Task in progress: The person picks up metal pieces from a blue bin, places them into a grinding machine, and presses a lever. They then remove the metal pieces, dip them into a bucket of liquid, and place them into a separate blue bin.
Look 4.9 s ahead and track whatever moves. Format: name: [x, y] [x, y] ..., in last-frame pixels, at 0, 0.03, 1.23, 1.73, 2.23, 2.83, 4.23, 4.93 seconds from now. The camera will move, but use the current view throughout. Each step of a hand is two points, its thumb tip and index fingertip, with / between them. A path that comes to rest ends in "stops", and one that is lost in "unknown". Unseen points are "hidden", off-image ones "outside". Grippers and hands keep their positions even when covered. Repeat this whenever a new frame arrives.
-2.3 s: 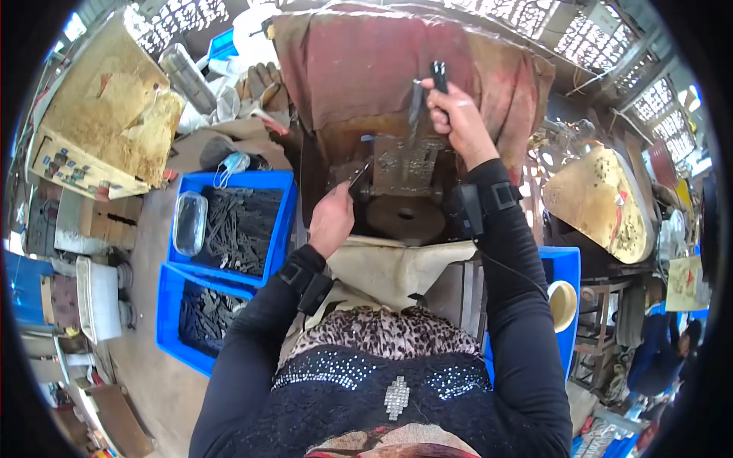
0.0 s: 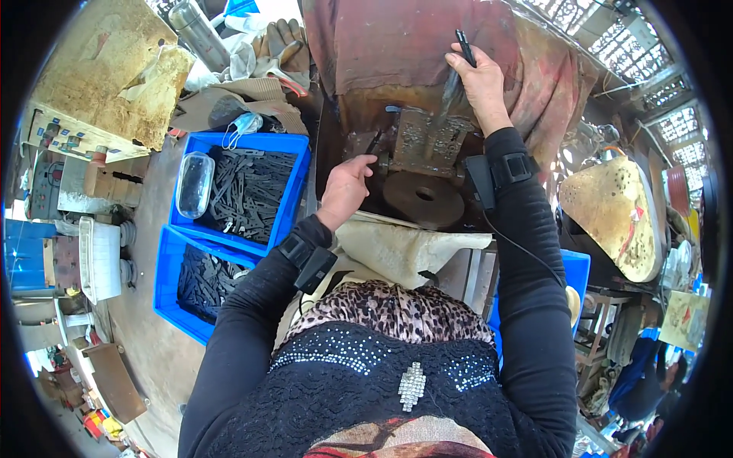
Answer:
bunch of dark metal strips: [466, 49] [466, 49] [464, 46] [469, 66] [432, 270] [439, 279] [442, 282] [425, 288]
hinged clamp plate with lever handle: [436, 124] [436, 123] [439, 124] [443, 135] [437, 208] [434, 218] stops
flat dark metal strip: [372, 143] [373, 144] [374, 159] [381, 148] [396, 141] [410, 158] [411, 152] [423, 169]
left hand: [365, 173]/[374, 156] [364, 174]/[375, 159] [366, 180]/[377, 171] [367, 175]/[377, 165] [381, 159]/[390, 152] [383, 170]/[378, 171] [388, 160]/[403, 149] [390, 166]/[411, 164]
right hand: [448, 58]/[453, 51] [448, 58]/[453, 51] [448, 53]/[453, 48] [455, 73]/[466, 74] [432, 262]/[440, 252] [430, 279]/[432, 266] [428, 289]/[429, 265] [428, 290]/[428, 277]

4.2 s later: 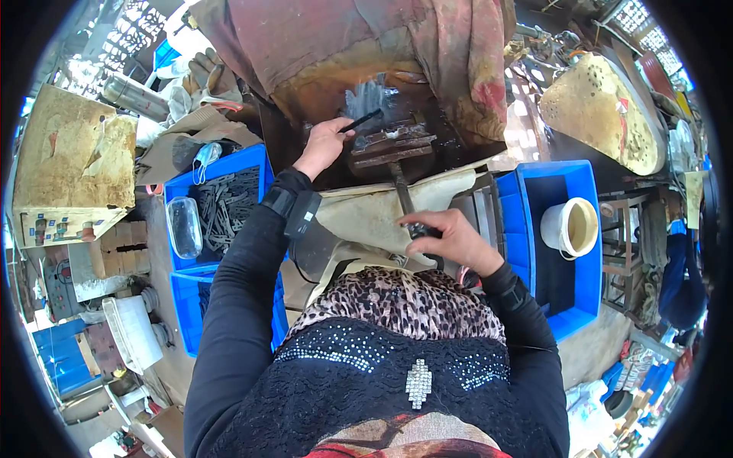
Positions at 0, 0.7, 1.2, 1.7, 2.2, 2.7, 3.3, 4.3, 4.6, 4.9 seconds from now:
bunch of dark metal strips: [425, 231] [412, 244] [421, 145] outside outside [485, 102] [466, 135] [424, 121] [412, 121] [404, 118]
hinged clamp plate with lever handle: [396, 171] [398, 170] [372, 138] [375, 88] [385, 85] [395, 77] stops
flat dark metal strip: [361, 120] [377, 132] hidden hidden hidden hidden hidden hidden hidden hidden
flat dark metal strip: hidden hidden hidden hidden hidden [250, 226] [242, 221] [271, 143] [325, 130] hidden
left hand: [342, 136]/[352, 120] [345, 141]/[364, 131] [223, 160]/[224, 143] [235, 248]/[236, 239] [254, 240]/[255, 235] [248, 225]/[246, 221] [252, 219]/[247, 216] [265, 170]/[274, 153] [309, 148]/[320, 138] [316, 149]/[324, 142]
right hand: [412, 243]/[406, 218] [416, 245]/[410, 231] [403, 148]/[402, 129] [384, 12]/[383, 5] [401, 4]/outside [469, 110]/[467, 105] [464, 132]/[452, 124] [422, 137]/[425, 139] [414, 139]/[416, 140] [400, 143]/[403, 143]

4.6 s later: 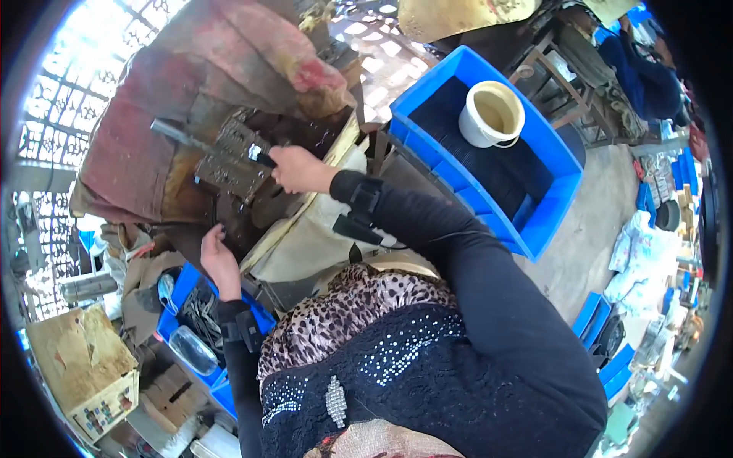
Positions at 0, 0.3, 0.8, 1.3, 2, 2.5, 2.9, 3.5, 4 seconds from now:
bunch of dark metal strips: [265, 159] [262, 158] [315, 124] [318, 123] [266, 127] [271, 156] [269, 138] stops
left hand: [214, 238]/[215, 225] [221, 233]/[223, 223] [229, 231]/[230, 223] [229, 231]/[231, 223] [227, 232]/[229, 224] [226, 240]/[229, 233] [221, 233]/[223, 224] stops
right hand: [276, 172]/[279, 171] [273, 180]/[277, 177] [321, 143]/[324, 139] [323, 139]/[328, 135] [274, 140]/[280, 134] [288, 164]/[287, 158] [278, 162]/[278, 155] [278, 164]/[279, 154] [277, 168]/[278, 157]

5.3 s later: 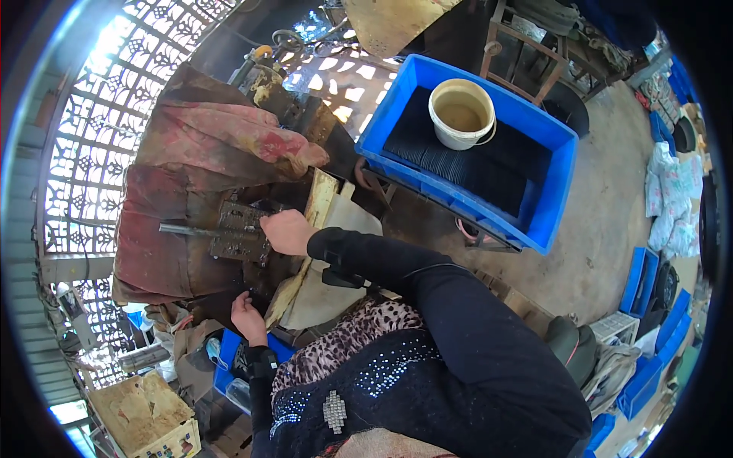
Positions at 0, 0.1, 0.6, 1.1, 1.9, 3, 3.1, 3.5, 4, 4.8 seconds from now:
bunch of dark metal strips: [268, 210] [267, 209] [269, 211] [271, 213] [272, 218] [163, 229] [163, 227] [163, 229] [162, 227] [164, 214]
left hand: [245, 302]/[246, 293] [245, 303]/[246, 293] [249, 304]/[250, 295] [251, 306]/[253, 296] [256, 302]/[257, 294] [268, 299]/[266, 291] [269, 299]/[267, 291] [267, 301]/[266, 292] [263, 299]/[260, 291] [273, 297]/[272, 295]
right hand: [274, 234]/[272, 227] [274, 234]/[272, 227] [276, 236]/[276, 230] [277, 235]/[277, 231] [277, 231]/[280, 227] [166, 231]/[172, 221] [168, 230]/[173, 221] [168, 231]/[173, 221] [168, 230]/[173, 218] [168, 222]/[174, 209]

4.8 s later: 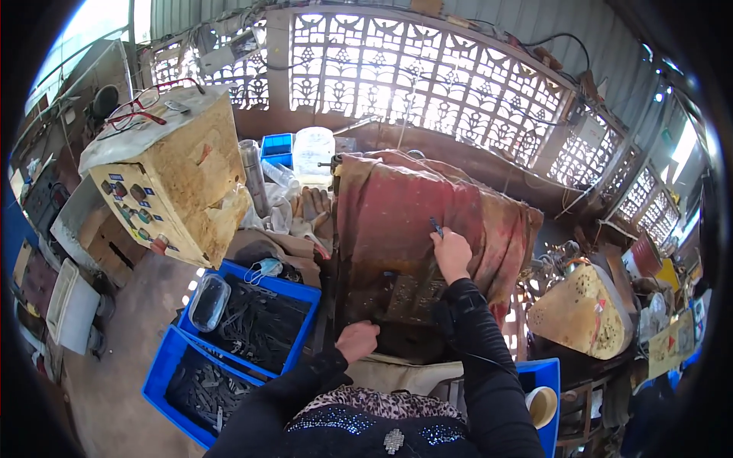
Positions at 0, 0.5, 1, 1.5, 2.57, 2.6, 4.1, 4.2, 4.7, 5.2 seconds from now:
bunch of dark metal strips: [436, 228] [429, 223] [428, 229] [432, 351] [457, 342] [458, 343] [431, 370] [429, 383] [423, 394] [419, 396]
hinged clamp plate with lever handle: [424, 283] [413, 282] [414, 281] [440, 333] [427, 351] [427, 351] [421, 350] stops
flat dark metal strip: hidden hidden hidden [381, 283] [398, 299] [400, 297] [401, 308] [404, 313] stops
left hand: [373, 341]/[375, 340] [368, 336]/[375, 336] [359, 324]/[364, 323] [360, 305]/[371, 295] [378, 316]/[372, 319] [379, 316]/[374, 319] [384, 311]/[395, 305] [384, 314]/[396, 309] [382, 315]/[396, 314] [374, 315]/[382, 311]
right hand: [432, 234]/[441, 237] [428, 231]/[434, 236] [423, 237]/[427, 240] [427, 353]/[433, 346] [441, 358]/[440, 355] [443, 352]/[441, 349] [425, 381]/[425, 380] [422, 390]/[423, 384] [416, 404]/[420, 389] [420, 401]/[420, 390]

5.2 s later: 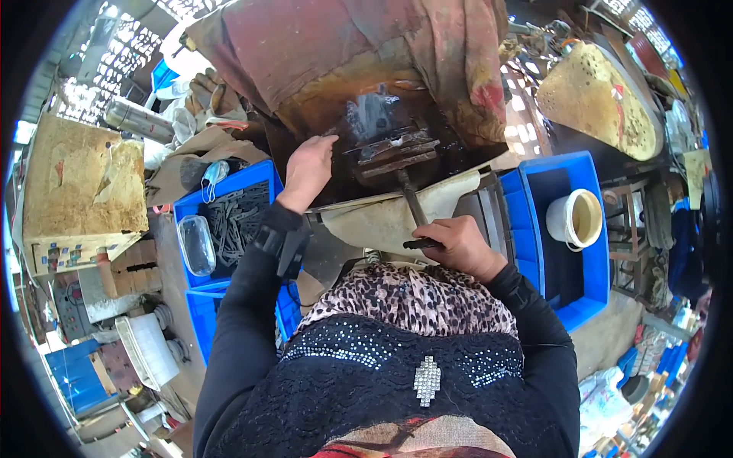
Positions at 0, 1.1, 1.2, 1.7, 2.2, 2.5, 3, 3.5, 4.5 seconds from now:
bunch of dark metal strips: [423, 243] [374, 5] [374, 4] [436, 108] [416, 134] [417, 137] [421, 134] [419, 134] [402, 138]
hinged clamp plate with lever handle: [403, 176] [373, 96] [373, 95] [379, 93] stops
flat dark metal strip: hidden hidden hidden [250, 232] [224, 214] [290, 155] [336, 144] [338, 142] [340, 153]
left hand: [332, 157]/[340, 148] [244, 250]/[243, 246] [249, 243]/[250, 242] [256, 241]/[254, 241] [229, 217]/[228, 206] [291, 177]/[286, 155] [336, 170]/[345, 155] [339, 171]/[345, 157] [336, 172]/[342, 164]
right hand: [426, 248]/[420, 234] [361, 19]/[366, 20] [363, 19]/[368, 20] [427, 110]/[436, 115] [410, 143]/[409, 138] [409, 149]/[409, 145] [410, 146]/[411, 142] [410, 146]/[413, 145] [394, 149]/[405, 149]

